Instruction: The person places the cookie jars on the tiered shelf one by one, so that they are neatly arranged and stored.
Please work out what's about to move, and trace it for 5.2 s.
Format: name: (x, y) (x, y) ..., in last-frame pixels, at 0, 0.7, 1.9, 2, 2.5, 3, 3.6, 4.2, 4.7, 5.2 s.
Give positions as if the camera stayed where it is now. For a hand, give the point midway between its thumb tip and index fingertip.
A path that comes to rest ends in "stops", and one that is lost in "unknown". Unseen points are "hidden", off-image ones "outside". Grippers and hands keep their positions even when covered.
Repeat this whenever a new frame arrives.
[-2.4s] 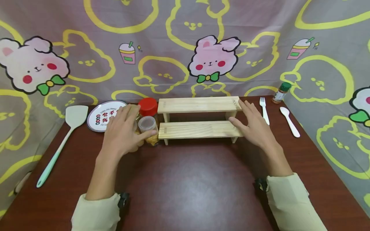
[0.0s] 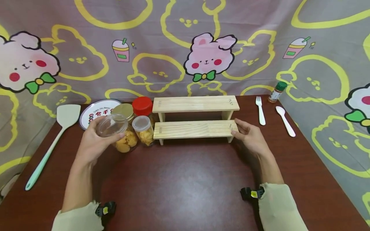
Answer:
large clear-lidded cookie jar: (118, 133) (116, 125) (135, 104) (138, 102) (164, 96) (177, 94) (198, 90) (217, 89) (225, 89) (228, 88)
left hand: (113, 124) (109, 115) (130, 88) (134, 86) (162, 82) (177, 79) (198, 75) (220, 74) (228, 74) (232, 73)

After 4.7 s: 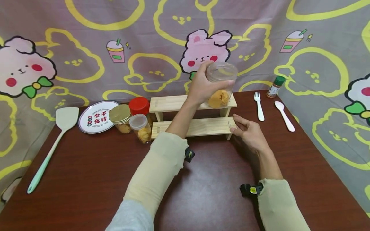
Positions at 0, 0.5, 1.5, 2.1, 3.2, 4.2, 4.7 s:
left hand: (223, 71) (227, 69) (210, 73) (173, 84) (122, 99) (120, 116) (119, 114)

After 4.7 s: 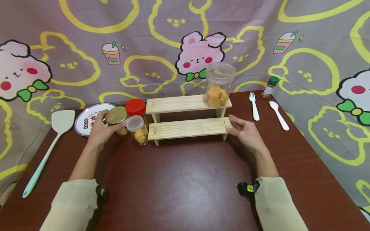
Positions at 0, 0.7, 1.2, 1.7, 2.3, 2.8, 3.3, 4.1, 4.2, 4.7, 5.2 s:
gold-lidded cookie jar: (119, 121) (116, 118) (104, 105) (108, 94) (138, 91) (160, 93) (171, 94) (174, 90) stops
left hand: (116, 116) (112, 112) (98, 99) (102, 87) (133, 83) (157, 85) (169, 87) (172, 82) (172, 82) (170, 82) (166, 82)

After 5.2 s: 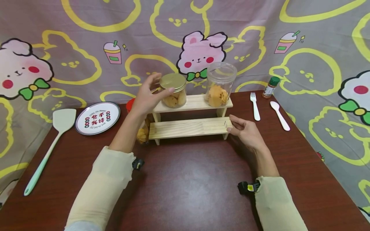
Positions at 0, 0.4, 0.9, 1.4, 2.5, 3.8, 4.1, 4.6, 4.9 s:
small white-lidded cookie jar: (142, 132) (142, 132) (142, 132) (142, 132) (140, 130) (150, 119) (160, 117) (177, 118) (188, 119)
left hand: (167, 81) (153, 89) (139, 102) (134, 112) (137, 122) (145, 106) (156, 106) (176, 108) (188, 109)

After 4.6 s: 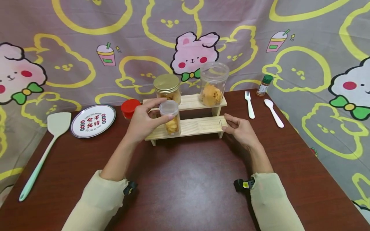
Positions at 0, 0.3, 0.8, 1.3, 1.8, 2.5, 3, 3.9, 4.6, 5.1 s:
small white-lidded cookie jar: (171, 117) (182, 119) (198, 115) (206, 113) (210, 114) stops
left hand: (170, 108) (182, 109) (199, 105) (207, 103) (212, 104) (207, 105) (188, 110) (132, 105) (126, 104) (128, 107)

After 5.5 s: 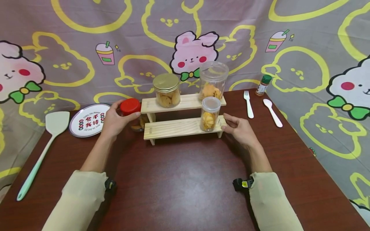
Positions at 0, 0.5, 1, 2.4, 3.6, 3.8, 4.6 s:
red-lidded cookie jar: (134, 115) (133, 115) (133, 115) (130, 119) (162, 118) (165, 117) (170, 115)
left hand: (130, 106) (132, 107) (131, 105) (126, 105) (160, 106) (164, 105) (171, 104)

